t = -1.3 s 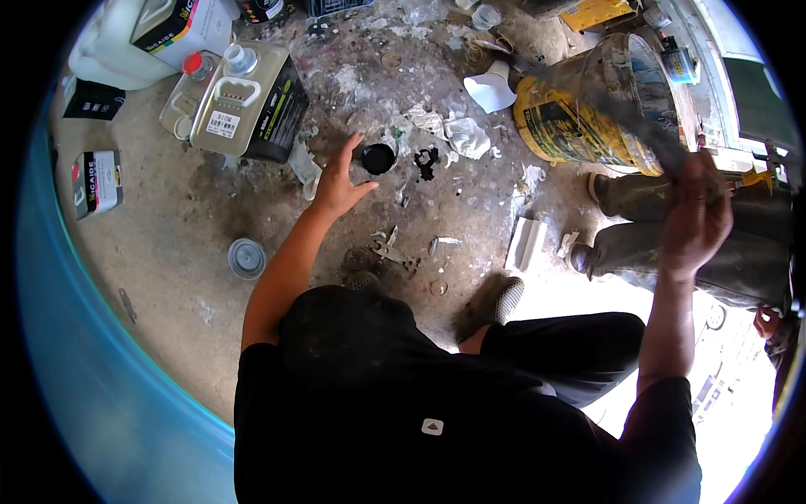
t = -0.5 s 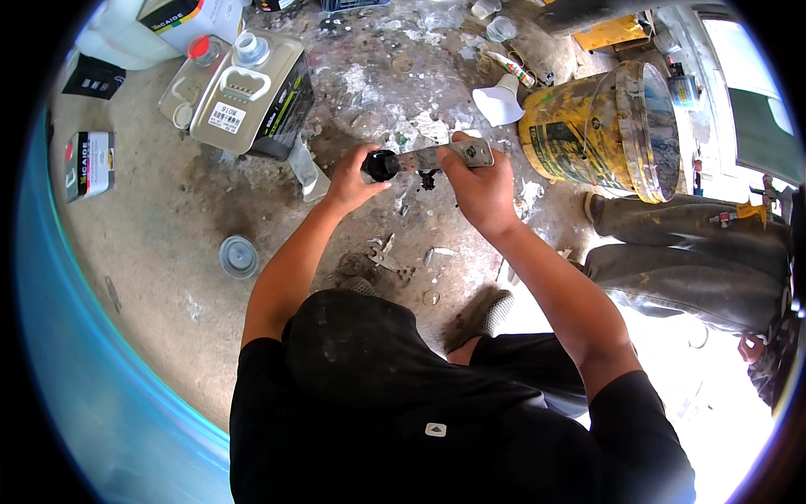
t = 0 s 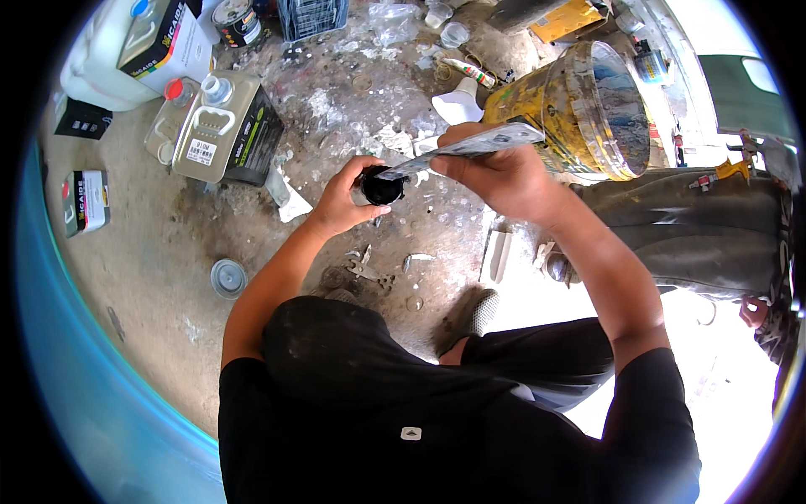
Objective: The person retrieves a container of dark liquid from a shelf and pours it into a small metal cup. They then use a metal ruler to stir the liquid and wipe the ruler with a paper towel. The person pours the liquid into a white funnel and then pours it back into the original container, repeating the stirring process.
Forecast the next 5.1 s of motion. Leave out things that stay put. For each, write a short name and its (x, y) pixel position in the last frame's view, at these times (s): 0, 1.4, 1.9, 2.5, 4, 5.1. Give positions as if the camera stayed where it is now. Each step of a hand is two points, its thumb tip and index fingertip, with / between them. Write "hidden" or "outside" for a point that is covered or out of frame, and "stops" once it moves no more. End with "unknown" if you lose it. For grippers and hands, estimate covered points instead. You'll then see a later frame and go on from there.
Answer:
small cup of black paint: (378, 186) (418, 192) (411, 189) (414, 203) stops
metal stirring ruler: (460, 147) (570, 155) (568, 141) (594, 193) (573, 207) (560, 198)
left hand: (387, 209)/(381, 165) (424, 220)/(423, 167) (407, 220)/(416, 159) (408, 241)/(427, 174) (416, 231)/(426, 173) (417, 227)/(426, 170)
right hand: (437, 167)/(436, 154) (541, 161)/(535, 167) (511, 176)/(511, 167) (542, 220)/(544, 191) (521, 221)/(518, 204) (513, 213)/(514, 195)

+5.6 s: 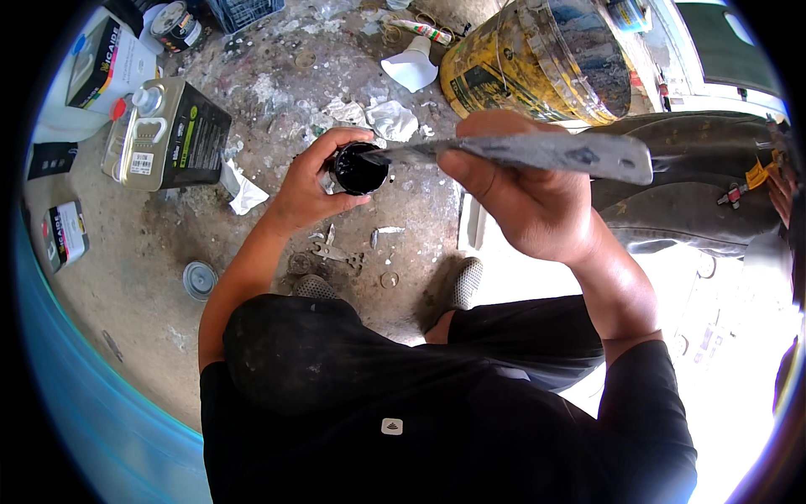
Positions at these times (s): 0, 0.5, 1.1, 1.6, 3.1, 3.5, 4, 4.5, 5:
small cup of black paint: (358, 169) (360, 155) (401, 79) hidden hidden hidden hidden hidden hidden
metal stirring ruler: (504, 150) (579, 149) (712, 128) hidden hidden hidden hidden hidden hidden
left hand: (366, 201)/(368, 137) (368, 192)/(369, 123) (404, 128)/(408, 48) (747, 148)/(723, 29) unknown
right hand: (450, 167)/(452, 152) (537, 167)/(542, 144) (704, 105)/(696, 81) unknown

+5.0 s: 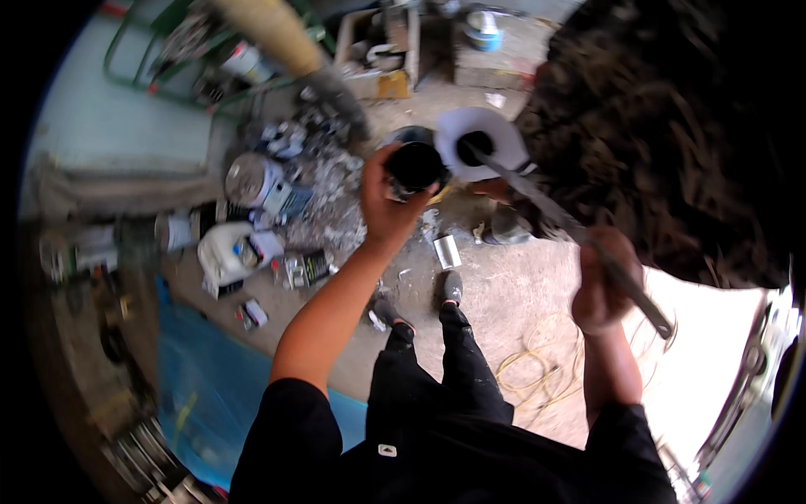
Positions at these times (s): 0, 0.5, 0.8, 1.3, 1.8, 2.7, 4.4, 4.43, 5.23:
small cup of black paint: (413, 169) (301, 242) (266, 219) (239, 196) stops
metal stirring ruler: (569, 227) (587, 185) (621, 211) (410, 158) (379, 164) (575, 227) (543, 122) (543, 122) (545, 115)
white paper funnel: (480, 142) (480, 142) (480, 142) (480, 142) (480, 142) (490, 142) (253, 411) (255, 411) (268, 410)
left hand: (431, 186)/(399, 146) (317, 241)/(293, 236) (276, 219)/(259, 219) (248, 193)/(231, 197) (258, 225)/(251, 230) (466, 129)/(450, 125) (267, 420)/(270, 423) (269, 419)/(272, 422) (278, 421)/(283, 419)
right hand: (584, 250)/(594, 239) (641, 242)/(626, 223) (625, 276)/(620, 256) (415, 199)/(403, 189) (387, 203)/(379, 197) (606, 295)/(601, 290) (523, 123)/(531, 119) (524, 123)/(533, 119) (535, 112)/(545, 120)

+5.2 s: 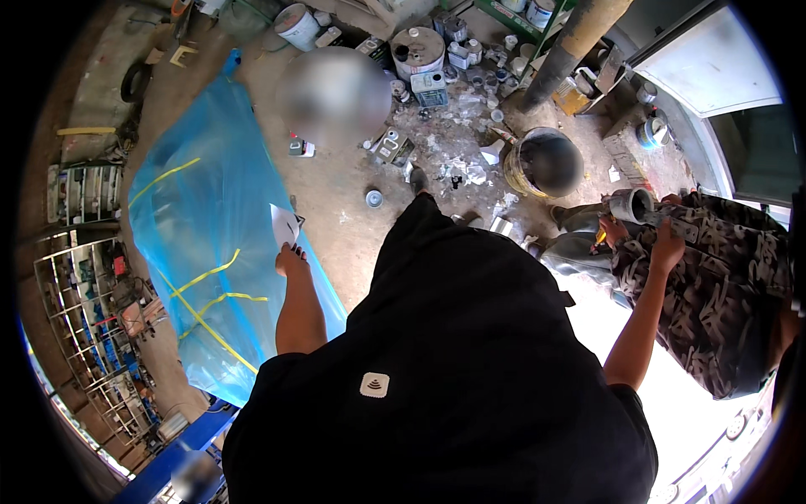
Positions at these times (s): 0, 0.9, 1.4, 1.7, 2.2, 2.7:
metal stirring ruler: (667, 223) (676, 228) (669, 221) (675, 223) (671, 227) (682, 253)
white paper funnel: (285, 227) (289, 215) (285, 216) (286, 220) (290, 208) (298, 208)
left hand: (285, 243)/(289, 245) (285, 231)/(290, 234) (284, 230)/(286, 236) (286, 231)/(292, 237) (287, 221)/(292, 228) (294, 221)/(299, 226)
right hand: (667, 218)/(663, 225) (671, 219)/(665, 225) (665, 216)/(664, 222) (668, 216)/(665, 224) (668, 221)/(667, 223) (680, 249)/(678, 251)

